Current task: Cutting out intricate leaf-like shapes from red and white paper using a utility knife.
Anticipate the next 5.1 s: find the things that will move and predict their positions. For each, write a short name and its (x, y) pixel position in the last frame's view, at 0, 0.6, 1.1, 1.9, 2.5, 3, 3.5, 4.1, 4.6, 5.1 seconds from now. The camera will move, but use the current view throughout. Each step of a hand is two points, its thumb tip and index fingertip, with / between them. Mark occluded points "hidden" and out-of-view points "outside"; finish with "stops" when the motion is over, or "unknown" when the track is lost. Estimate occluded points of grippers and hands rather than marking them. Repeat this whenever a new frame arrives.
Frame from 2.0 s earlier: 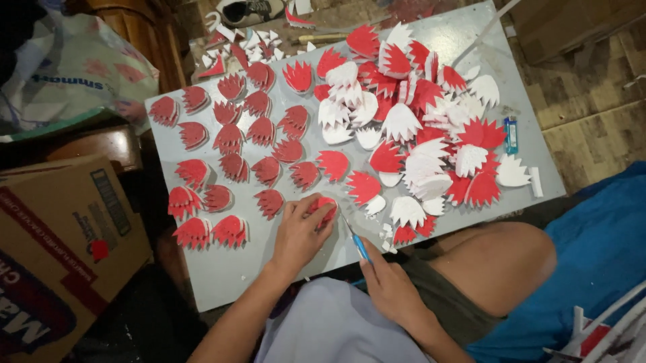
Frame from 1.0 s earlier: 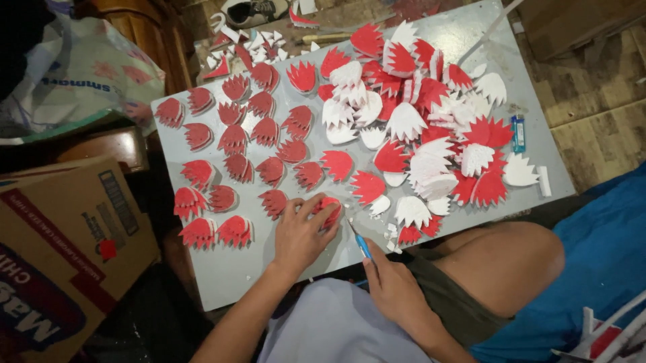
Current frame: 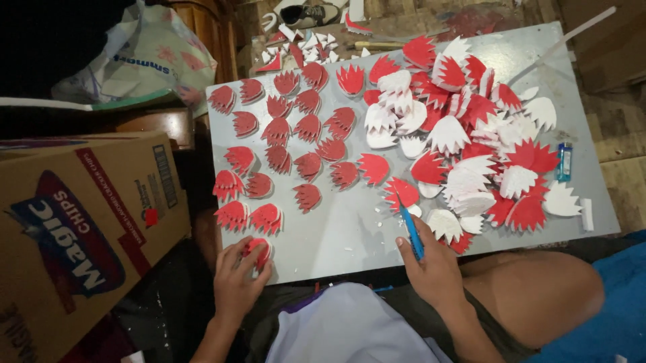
blue utility knife: (411, 230) (457, 220) (522, 236) (477, 174) (569, 176) (577, 180) (555, 168) (520, 121) (529, 150) (481, 177)
layered stack of red leaf cutouts: hidden hidden hidden hidden hidden (562, 169) (477, 136) (422, 148) (424, 160) (435, 162)
left hand: (267, 264)/(263, 245) (265, 262)/(262, 241) (261, 261)/(260, 239) (430, 216)/(438, 192) (450, 185)/(453, 166) (487, 185)/(483, 162) (478, 142)/(464, 130) (422, 151)/(422, 127) (428, 162)/(424, 130) (426, 167)/(427, 140)
right hand: (402, 244)/(412, 221) (450, 238)/(461, 215) (520, 220)/(514, 221) (459, 191)/(481, 180) (560, 147)/(559, 163) (585, 161)/(567, 154) (537, 147)/(550, 163) (507, 145)/(516, 133) (485, 160)/(506, 150) (436, 179)/(452, 169)

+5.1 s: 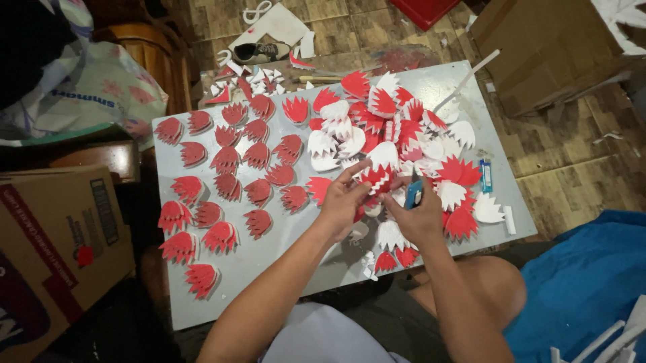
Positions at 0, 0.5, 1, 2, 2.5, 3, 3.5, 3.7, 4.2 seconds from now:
blue utility knife: (414, 193) (412, 190) (405, 238) (413, 212) (398, 219) (340, 224) (323, 225) (348, 217) (340, 226)
layered stack of red leaf cutouts: (374, 182) (375, 179) (324, 238) (345, 234) (351, 229) (317, 233) (308, 237) stops
red leaf cutout: (318, 190) (318, 190) (318, 190) (320, 188) (325, 179) stops
white leaf cutout: (392, 235) (392, 235) (387, 233) (393, 204) stops
left hand: (367, 186)/(366, 162) (376, 192)/(363, 162) (326, 244)/(321, 205) (344, 240)/(324, 202) (351, 235)/(328, 200) (324, 243)/(307, 218) (307, 253)/(311, 234) (309, 253)/(308, 238) (316, 249)/(312, 230)
right hand: (376, 197)/(389, 187) (379, 197)/(395, 188) (396, 255)/(392, 244) (394, 231)/(404, 231) (380, 235)/(394, 236) (329, 250)/(331, 224) (319, 246)/(319, 231) (339, 242)/(334, 224) (329, 244)/(326, 233)

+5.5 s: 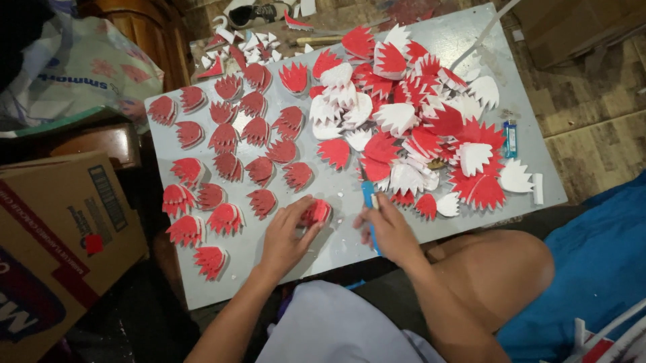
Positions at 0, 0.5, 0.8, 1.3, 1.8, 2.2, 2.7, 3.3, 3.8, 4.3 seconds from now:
blue utility knife: (369, 204) (356, 226) (359, 223) (356, 226) (354, 227) (353, 228) (355, 226) (346, 227) (341, 224) (341, 230)
left hand: (323, 226)/(314, 203) (315, 240)/(305, 212) (321, 228)/(309, 203) (329, 224)/(321, 195) (328, 224)/(323, 194) (328, 225)/(323, 196) (329, 225)/(321, 197) (331, 225)/(320, 199) (329, 227)/(327, 210) (331, 227)/(327, 211)
right hand: (363, 212)/(363, 210) (358, 235)/(360, 217) (358, 236)/(359, 216) (361, 244)/(359, 216) (359, 246)/(357, 218) (360, 244)/(358, 217) (358, 246)/(360, 217) (349, 249)/(352, 221) (347, 245)/(348, 214) (346, 256)/(350, 224)

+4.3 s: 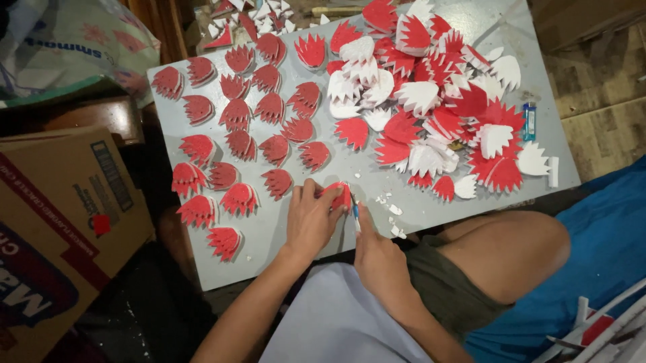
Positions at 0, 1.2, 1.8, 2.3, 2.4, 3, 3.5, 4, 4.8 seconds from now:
blue utility knife: (356, 212) (361, 183) (379, 180) (375, 182) (375, 182) (375, 183) (373, 184) (393, 185) (367, 212)
layered stack of red leaf cutouts: (337, 197) (321, 196) (326, 206) (341, 194) (342, 194) (344, 193) stops
left hand: (345, 208)/(341, 192) (317, 200)/(318, 182) (308, 220)/(306, 204) (342, 202)/(340, 186) (345, 202)/(344, 186) (346, 201)/(345, 185) (349, 201)/(348, 184) (348, 200)/(351, 188) (347, 203)/(355, 187)
right hand: (361, 238)/(365, 205) (365, 198)/(365, 198) (357, 200)/(369, 196) (358, 202)/(362, 195) (359, 202)/(363, 195) (363, 200)/(370, 195) (361, 197)/(369, 194) (383, 203)/(392, 194) (375, 243)/(377, 209)

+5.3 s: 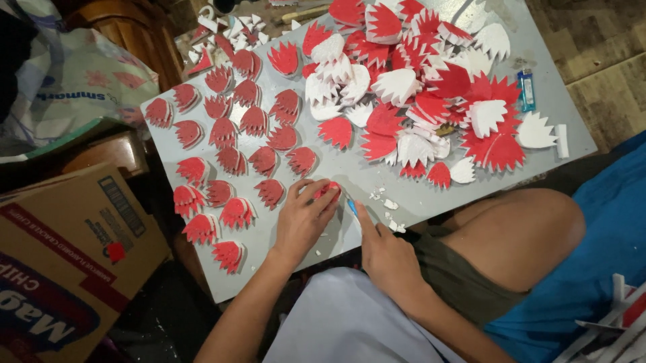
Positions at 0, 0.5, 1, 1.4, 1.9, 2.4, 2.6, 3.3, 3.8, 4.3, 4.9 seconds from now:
blue utility knife: (352, 207) (354, 205) (351, 207) (355, 211) (401, 220) (394, 206) (361, 195) (440, 168) (457, 162) (470, 158) (343, 176)
layered stack of red leaf cutouts: (327, 193) (329, 190) (327, 193) (328, 192) (326, 192) (264, 236) (260, 233) (254, 235) stops
layered stack of red leaf cutouts: (378, 145) (378, 145) (378, 145) (378, 145) (378, 145) (378, 145) (378, 145) (378, 145) (378, 144) (361, 162) (328, 189)
small red leaf cutout: (439, 174) (439, 174) (439, 174) (439, 174) (439, 174) (439, 174) (439, 174) (441, 170) (443, 166) (429, 170) (330, 194)
left hand: (334, 202)/(337, 187) (338, 203)/(338, 189) (337, 202)/(338, 189) (336, 203)/(337, 191) (334, 205)/(335, 190) (274, 242)/(271, 232) (272, 240)/(269, 231) (339, 227)/(330, 201) (381, 164)/(364, 139) (364, 185)/(357, 171) (340, 214)/(320, 190)
right hand: (366, 238)/(361, 202) (367, 233)/(359, 200) (365, 233)/(358, 202) (369, 241)/(363, 209) (405, 239)/(407, 216) (393, 224)/(396, 218) (368, 213)/(371, 193) (432, 182)/(447, 165) (435, 177)/(452, 155) (431, 179)/(436, 155) (334, 196)/(344, 179)

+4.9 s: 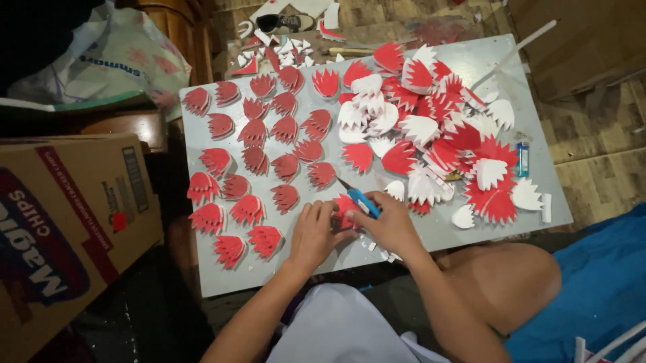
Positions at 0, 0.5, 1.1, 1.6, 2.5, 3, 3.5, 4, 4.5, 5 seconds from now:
blue utility knife: (361, 201) (379, 200) (376, 202) (376, 201) (400, 206) (401, 230) (397, 228) (395, 224) (396, 204) (392, 199)
layered stack of red leaf cutouts: (344, 211) (350, 214) (343, 214) (343, 216) (363, 215) (365, 213) (366, 210) (366, 208) (364, 198) (362, 193)
small red leaf cutout: (348, 215) (355, 212) (349, 214) (349, 215) (366, 215) (368, 212) (368, 209) (368, 208) (366, 197) (364, 191)
left hand: (352, 236)/(339, 209) (357, 227)/(352, 202) (345, 230)/(341, 193) (343, 230)/(341, 184) (361, 227)/(367, 206) (361, 223)/(368, 208) (360, 222)/(368, 209) (361, 221)/(367, 207) (360, 209)/(366, 194) (366, 206)/(366, 189)
right hand: (351, 217)/(361, 204) (367, 222)/(367, 208) (366, 223)/(362, 205) (363, 221)/(360, 208) (403, 225)/(401, 203) (408, 239)/(403, 221) (406, 238)/(400, 220) (404, 233)/(399, 217) (408, 218)/(398, 199) (404, 212)/(394, 193)

